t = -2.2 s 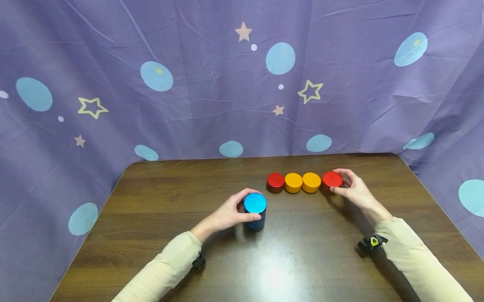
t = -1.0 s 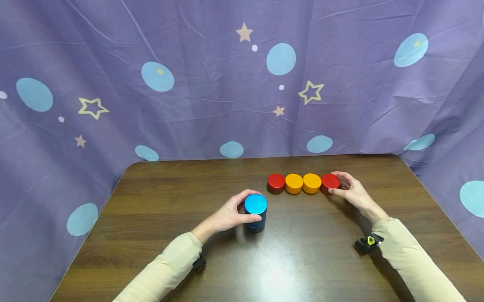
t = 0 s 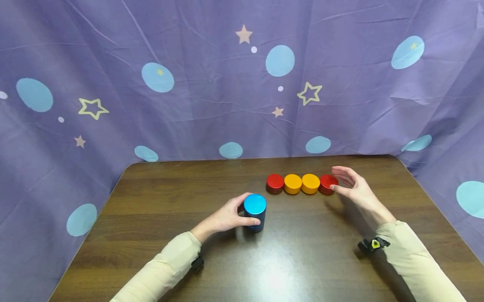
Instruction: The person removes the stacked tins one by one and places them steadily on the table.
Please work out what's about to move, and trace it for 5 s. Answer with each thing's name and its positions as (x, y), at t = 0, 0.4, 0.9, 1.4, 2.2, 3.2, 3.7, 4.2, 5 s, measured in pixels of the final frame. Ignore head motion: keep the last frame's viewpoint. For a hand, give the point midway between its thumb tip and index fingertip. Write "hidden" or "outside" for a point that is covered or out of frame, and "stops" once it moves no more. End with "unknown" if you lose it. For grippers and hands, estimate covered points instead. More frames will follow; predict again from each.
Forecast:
blue round tin: (255, 207) (255, 207) (255, 207) (255, 207) (255, 207) (256, 206) (268, 201) (285, 195) (303, 192)
right hand: (325, 177) (316, 181) (301, 190) (279, 197) (264, 198) (250, 204) (262, 198) (280, 192) (298, 189)

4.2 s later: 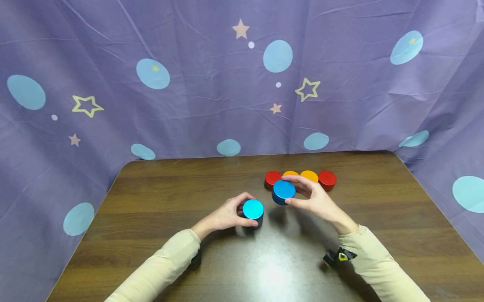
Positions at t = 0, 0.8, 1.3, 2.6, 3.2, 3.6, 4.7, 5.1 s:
blue round tin: (284, 192) (301, 189) (314, 188) (339, 180) (349, 179) (346, 180) stops
right hand: (278, 190) (296, 187) (309, 185) (334, 177) (344, 176) (341, 177) stops

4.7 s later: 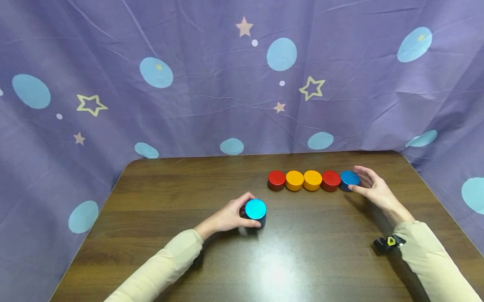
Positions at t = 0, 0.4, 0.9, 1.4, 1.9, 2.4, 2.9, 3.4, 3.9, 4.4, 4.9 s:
right hand: (345, 176) (345, 176) (336, 177) (327, 183) (315, 187) (296, 195) (278, 203) (261, 208) (251, 210) (252, 209) (260, 207)

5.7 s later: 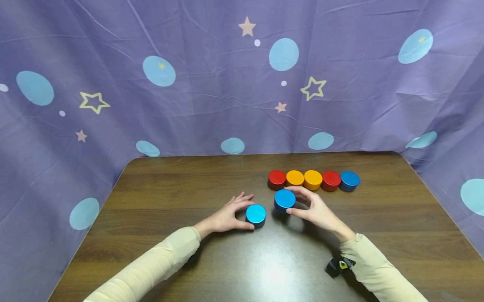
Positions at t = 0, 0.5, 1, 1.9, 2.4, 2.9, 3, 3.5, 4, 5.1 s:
blue round tin: (284, 200) (302, 197) (326, 189) (364, 181) stops
right hand: (281, 199) (299, 195) (322, 187) (360, 180) (365, 178) (369, 179) (369, 179) (362, 179) (362, 180) (368, 177)

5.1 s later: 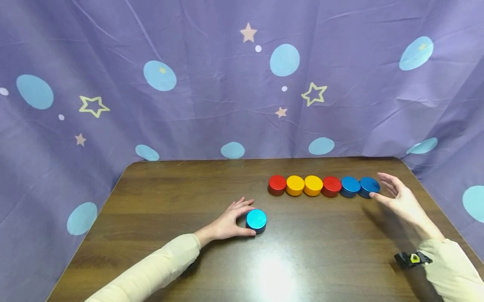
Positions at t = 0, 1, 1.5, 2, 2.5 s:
blue round tin: (256, 221) (248, 210) (248, 198) (249, 187) hidden
left hand: (251, 222) (243, 211) (242, 198) (243, 188) unknown
right hand: (369, 182) (355, 197) (340, 200) (333, 204) unknown

